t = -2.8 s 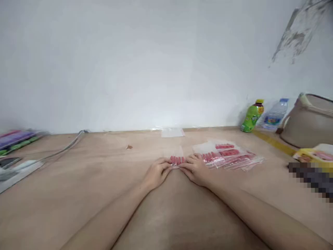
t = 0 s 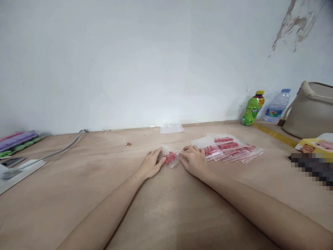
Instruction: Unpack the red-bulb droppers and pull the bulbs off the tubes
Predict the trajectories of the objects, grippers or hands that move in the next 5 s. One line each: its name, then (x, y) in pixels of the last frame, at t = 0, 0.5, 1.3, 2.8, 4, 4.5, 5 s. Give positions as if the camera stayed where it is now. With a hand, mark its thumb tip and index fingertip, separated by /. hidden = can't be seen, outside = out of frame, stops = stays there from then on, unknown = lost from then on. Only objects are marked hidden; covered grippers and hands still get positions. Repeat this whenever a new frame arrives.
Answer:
clear zip bag: (170, 156) (168, 155) (169, 163) (169, 164) (161, 164) (146, 160) (137, 158)
bunch of three red-bulb droppers: hidden hidden hidden hidden (183, 156) (171, 148) (157, 159)
left hand: (165, 157)/(164, 147) (164, 163)/(167, 159) (169, 169)/(171, 155) (168, 170)/(171, 155) (156, 168)/(162, 157) (143, 156)/(146, 152) (135, 164)/(146, 158)
right hand: (181, 157)/(180, 157) (181, 159)/(173, 157) (174, 163)/(175, 160) (181, 163)/(178, 160) (192, 156)/(185, 156) (177, 153)/(172, 150) (162, 160)/(163, 159)

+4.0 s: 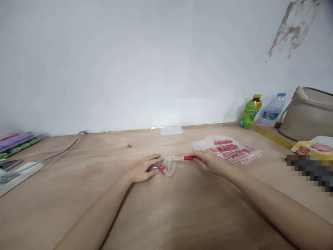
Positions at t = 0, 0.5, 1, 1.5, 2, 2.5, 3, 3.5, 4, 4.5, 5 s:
clear zip bag: (162, 167) (147, 163) (138, 160) (144, 153) (139, 155) (140, 158) (136, 157) (139, 156) (137, 158) (125, 152) (122, 156)
bunch of three red-bulb droppers: (185, 158) (172, 150) (158, 161) (162, 161) (160, 158) (161, 158) (162, 155) stops
pair of red-bulb droppers: hidden hidden hidden hidden hidden hidden (141, 164) (142, 165) (167, 174) (167, 177) (176, 150)
left hand: (157, 171)/(163, 159) (144, 159)/(147, 155) (136, 167)/(146, 160) (149, 163)/(153, 154) (140, 168)/(144, 159) (142, 171)/(144, 158) (137, 166)/(139, 156) (135, 167)/(137, 155) (138, 160)/(140, 155) (132, 164)/(134, 161) (162, 162)/(162, 151)
right hand: (193, 159)/(186, 158) (179, 156)/(173, 152) (163, 163)/(164, 161) (163, 166)/(162, 162) (155, 161)/(156, 160) (156, 164)/(157, 160) (139, 168)/(142, 168) (141, 169)/(142, 169) (179, 180)/(171, 169) (178, 180)/(171, 180) (176, 153)/(176, 154)

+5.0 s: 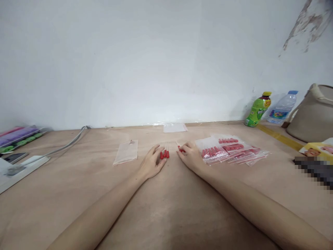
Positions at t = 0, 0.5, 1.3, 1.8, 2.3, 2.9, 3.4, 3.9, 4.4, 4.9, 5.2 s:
clear zip bag: (210, 150) (210, 150) (209, 148) (203, 147) (194, 151) (194, 154) (193, 154) (194, 154) (193, 156) stops
pair of red-bulb droppers: (181, 148) (171, 152) (174, 151) stops
left hand: (165, 159)/(165, 148) (168, 159)/(170, 153) (150, 160)/(145, 151) (152, 166)/(153, 156) (185, 163)/(189, 160) (189, 166)/(191, 168) (189, 166)/(189, 168) (188, 163)/(189, 166) (186, 169)/(186, 168) (183, 162)/(183, 160) (186, 162)/(183, 159)
right hand: (179, 150)/(178, 151) (175, 158)/(170, 156) (203, 165)/(199, 155) (198, 155)/(194, 155) (197, 161)/(197, 164) (192, 167)/(196, 169) (190, 167)/(189, 170) (191, 163)/(191, 168) (196, 163)/(197, 166) (199, 161)/(191, 157) (203, 162)/(196, 159)

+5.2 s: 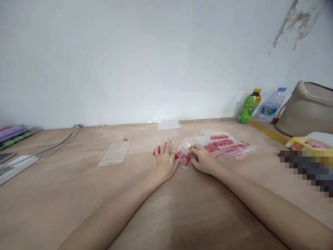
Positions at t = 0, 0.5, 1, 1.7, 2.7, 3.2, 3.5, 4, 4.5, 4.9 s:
clear zip bag: (184, 153) (184, 154) (185, 154) (190, 155) (163, 170) (163, 170) (163, 170) (163, 171) stops
left hand: (178, 159)/(176, 156) (178, 163)/(176, 159) (179, 158)/(175, 157) (186, 171)/(190, 164) (162, 174)/(167, 166) (165, 176)/(167, 165) (165, 177)/(168, 168) (165, 177)/(168, 166) stops
right hand: (195, 158)/(188, 155) (195, 157)/(188, 153) (190, 155)/(185, 151) (197, 167)/(190, 158) (175, 172)/(173, 170) (178, 179)/(176, 170) (177, 180)/(173, 168) (176, 179)/(173, 172) (176, 168)/(178, 165) (179, 163)/(181, 163)

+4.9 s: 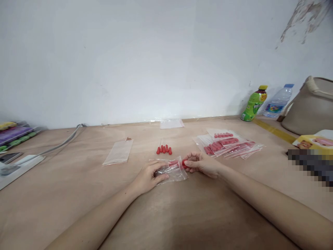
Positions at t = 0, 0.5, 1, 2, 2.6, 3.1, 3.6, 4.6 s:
clear zip bag: (170, 171) (171, 170) (170, 171) (173, 173) (172, 171) (171, 172) (173, 174) (163, 182)
bunch of three red-bulb droppers: (183, 165) (194, 136) (176, 146) stops
pair of red-bulb droppers: (171, 165) (171, 165) (171, 165) (171, 165) (171, 165) (177, 170) (182, 169) (183, 143)
left hand: (169, 175)/(171, 164) (168, 177)/(172, 166) (168, 177)/(172, 167) (169, 177)/(175, 163) (169, 176)/(174, 161) (169, 176)/(173, 161) (170, 177)/(174, 161) (159, 165)/(154, 169)
right hand: (184, 162)/(185, 161) (198, 135)/(199, 134) (177, 151)/(172, 150) (184, 168)/(182, 165) (181, 174)/(179, 163) (181, 174)/(184, 167) (186, 174)/(186, 169) (185, 148)/(180, 148)

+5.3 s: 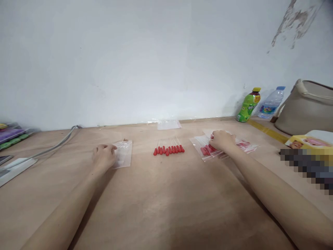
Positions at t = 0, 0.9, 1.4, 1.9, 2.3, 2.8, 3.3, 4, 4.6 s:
clear zip bag of red-bulb droppers: (217, 137) (162, 174) (154, 181) (157, 178) (156, 179) (157, 177) stops
right hand: (214, 140)/(213, 138) (168, 159)/(170, 160) (177, 172)/(176, 172) (175, 173)/(175, 174) (176, 173)/(179, 178) (175, 173)/(179, 179) (175, 173)/(176, 176) (175, 172)/(175, 177) (173, 169)/(174, 174)

